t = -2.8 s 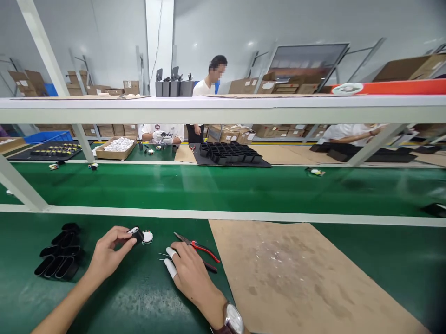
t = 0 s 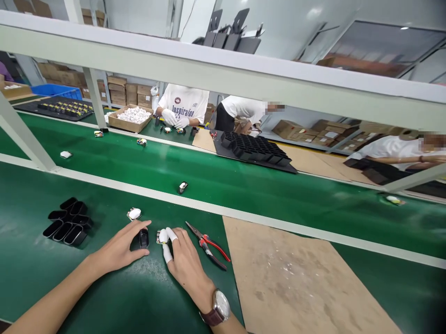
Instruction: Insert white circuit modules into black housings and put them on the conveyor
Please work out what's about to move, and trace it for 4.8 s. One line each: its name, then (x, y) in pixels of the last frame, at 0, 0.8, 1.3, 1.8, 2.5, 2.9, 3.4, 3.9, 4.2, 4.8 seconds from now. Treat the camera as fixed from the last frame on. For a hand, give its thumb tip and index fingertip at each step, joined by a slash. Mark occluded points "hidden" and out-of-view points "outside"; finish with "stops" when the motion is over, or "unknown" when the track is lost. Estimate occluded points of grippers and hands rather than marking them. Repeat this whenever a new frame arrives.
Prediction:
black plastic housing: (141, 239) (149, 242) (149, 243) (148, 243) (151, 246) stops
white circuit module: (163, 237) (159, 243) (158, 243) (157, 243) (157, 245) stops
metal tweezers: (186, 241) (186, 241) (186, 241) (186, 241) (186, 241) (186, 241) (178, 244) (170, 247) (171, 245) (171, 250)
left hand: (146, 250)/(152, 222) (149, 249)/(155, 221) (150, 251)/(153, 221) (151, 251)/(153, 221) (152, 253)/(157, 226) (153, 258)/(159, 229) (151, 259)/(157, 225) stops
right hand: (170, 243)/(163, 228) (169, 252)/(165, 234) (169, 254)/(167, 234) (167, 253)/(165, 234) (167, 256)/(161, 242) (160, 262)/(156, 249) (177, 244)/(176, 234) (178, 253)/(169, 250) (180, 254)/(170, 253) (181, 260)/(174, 269)

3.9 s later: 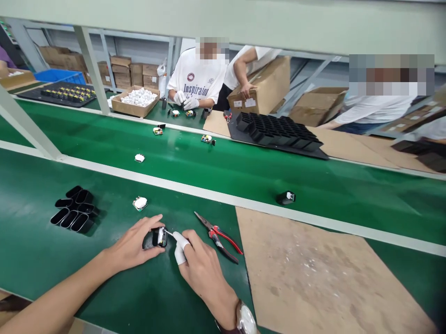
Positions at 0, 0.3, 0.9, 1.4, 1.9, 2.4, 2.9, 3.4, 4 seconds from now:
metal tweezers: (176, 238) (178, 237) (178, 243) (180, 242) (180, 241) (177, 242) (178, 240) (176, 241) (188, 233)
left hand: (159, 246)/(162, 215) (159, 247)/(162, 215) (159, 246)/(163, 215) (155, 243)/(164, 214) (156, 245)/(166, 216) (156, 247)/(167, 218) (156, 248)/(166, 218) (156, 248)/(167, 218) (159, 248)/(168, 225)
right hand: (186, 245)/(176, 242) (188, 246)/(177, 244) (188, 253)/(180, 261) (190, 253)/(183, 260) (191, 252)/(183, 258) (185, 251)/(178, 258) (184, 246)/(179, 254) (182, 248)/(176, 255) (197, 240)/(189, 242)

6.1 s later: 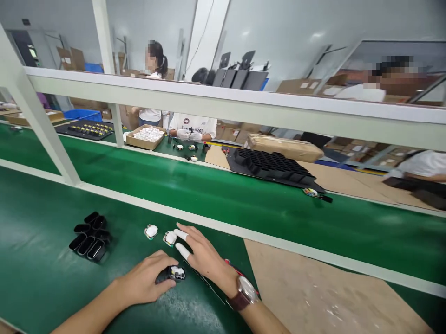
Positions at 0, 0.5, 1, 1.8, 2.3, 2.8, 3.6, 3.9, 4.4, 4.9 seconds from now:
black plastic housing: (173, 274) (168, 274) (168, 273) (170, 272) (165, 272) (169, 279) (173, 251) (173, 248) (180, 245) (182, 271)
white circuit module: (177, 272) (174, 273) (174, 273) (175, 272) (174, 270) (178, 278) hidden hidden (183, 243) (185, 269)
metal tweezers: (211, 287) (211, 287) (211, 287) (211, 287) (211, 287) (205, 278) (197, 268) (195, 267) (205, 269) (217, 271)
left hand: (170, 281)/(178, 265) (171, 279)/(173, 268) (171, 281)/(173, 268) (174, 279)/(175, 269) (175, 289)/(173, 264) (179, 304)/(176, 270) (167, 243)/(162, 246) (166, 241)/(162, 243) (169, 247)/(164, 243) (175, 273)/(177, 258)
right hand: (180, 244)/(173, 234) (186, 284)/(178, 271) (185, 283)/(171, 270) (186, 283)/(175, 268) unknown

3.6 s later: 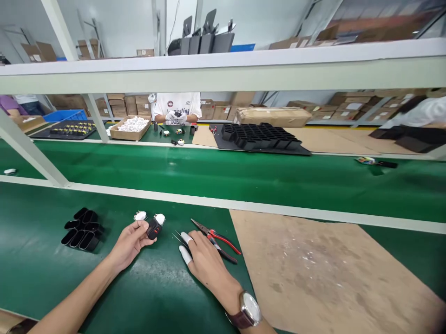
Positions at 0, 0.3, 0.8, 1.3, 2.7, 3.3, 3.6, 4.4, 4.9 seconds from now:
black plastic housing: (153, 229) (153, 227) (159, 223) (164, 245) (146, 183) (155, 187) stops
white circuit module: hidden hidden (161, 220) (166, 243) (147, 180) (154, 184) stops
white circuit module: (160, 219) (160, 219) (160, 219) (160, 219) (160, 219) (160, 219) (160, 219) (170, 238) (171, 239)
black plastic housing: hidden hidden hidden hidden hidden (89, 236) (112, 245) (149, 239) (154, 240)
metal tweezers: (183, 242) (183, 242) (190, 241) (198, 241) stops
left hand: (150, 223)/(148, 227) (148, 222)/(148, 225) (152, 227)/(148, 224) (161, 249)/(163, 236) (144, 180)/(139, 175) (95, 243)/(87, 241) (111, 250)/(106, 256) (157, 245)/(153, 244) (155, 253)/(156, 225)
right hand: (185, 245)/(181, 234) (191, 248)/(184, 242) (185, 250)/(173, 236) (185, 250)/(171, 237) (176, 254)/(178, 258) (182, 243)/(177, 232) (165, 232)/(163, 220) (175, 245)/(168, 224) (177, 245)/(170, 231)

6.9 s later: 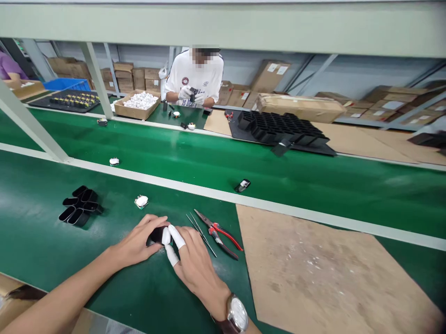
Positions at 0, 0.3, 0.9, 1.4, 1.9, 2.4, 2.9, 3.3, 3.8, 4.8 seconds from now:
white circuit module: (166, 236) (165, 234) (165, 236) (165, 236) (165, 236) (165, 236) (169, 245) (167, 235) (169, 236) (170, 237)
black plastic housing: (157, 236) (158, 236) (164, 239) (164, 239) (164, 239) (164, 239) (168, 247) (165, 238) stops
white circuit module: (114, 161) (114, 161) (114, 161) (114, 161) (154, 171) (164, 207) stops
metal tweezers: (202, 236) (202, 236) (202, 236) (202, 236) (203, 231) (199, 230) (188, 229) (182, 234) (183, 234) (184, 237)
left hand: (159, 241)/(168, 217) (161, 243)/(166, 218) (161, 247)/(167, 219) (151, 194)/(153, 181) (153, 174)/(154, 165) (167, 225)/(170, 204) (169, 265)/(177, 235) (171, 245)/(172, 226) (171, 246)/(172, 227) (171, 246)/(175, 227)
right hand: (174, 244)/(167, 227) (175, 245)/(168, 242) (170, 244)/(169, 229) (177, 239)/(176, 227) (195, 229)/(194, 231) (206, 238)/(195, 233) (193, 235)/(186, 225) (188, 240)/(180, 236) (192, 243)/(184, 244) (191, 245)/(187, 252)

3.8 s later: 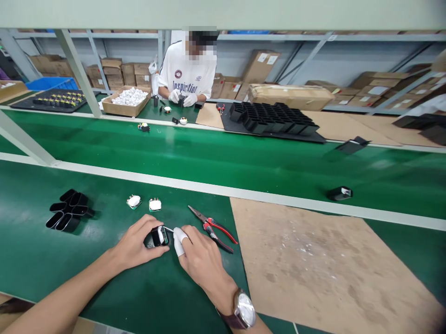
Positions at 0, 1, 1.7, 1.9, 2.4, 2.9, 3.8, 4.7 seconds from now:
metal tweezers: (175, 233) (176, 235) (177, 239) (176, 239) (177, 242) (176, 242) (177, 232) (186, 238)
left hand: (165, 245)/(164, 226) (164, 245)/(167, 225) (159, 246)/(169, 225) (158, 246)/(170, 225) (159, 246)/(170, 224) (159, 246)/(170, 224) (154, 242)/(166, 221) (154, 246)/(165, 223)
right hand: (186, 240)/(177, 242) (184, 242)/(180, 250) (184, 244)/(180, 254) (184, 246)/(180, 254) (182, 246)/(180, 257) (179, 248)/(179, 260) (183, 235)/(178, 230) (167, 246)/(154, 233)

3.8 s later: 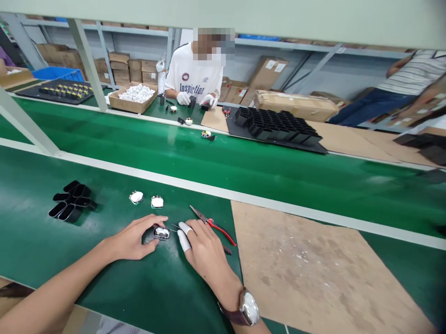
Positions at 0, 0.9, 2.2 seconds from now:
white circuit module: (162, 232) (161, 235) (153, 179)
black plastic housing: (161, 235) (154, 236) (154, 183)
metal tweezers: (179, 230) (188, 236) (198, 217)
left hand: (155, 238)/(169, 219) (155, 241)/(167, 220) (152, 186)/(150, 186)
right hand: (184, 234)/(179, 228) (169, 243)/(157, 229) (207, 226)/(195, 214)

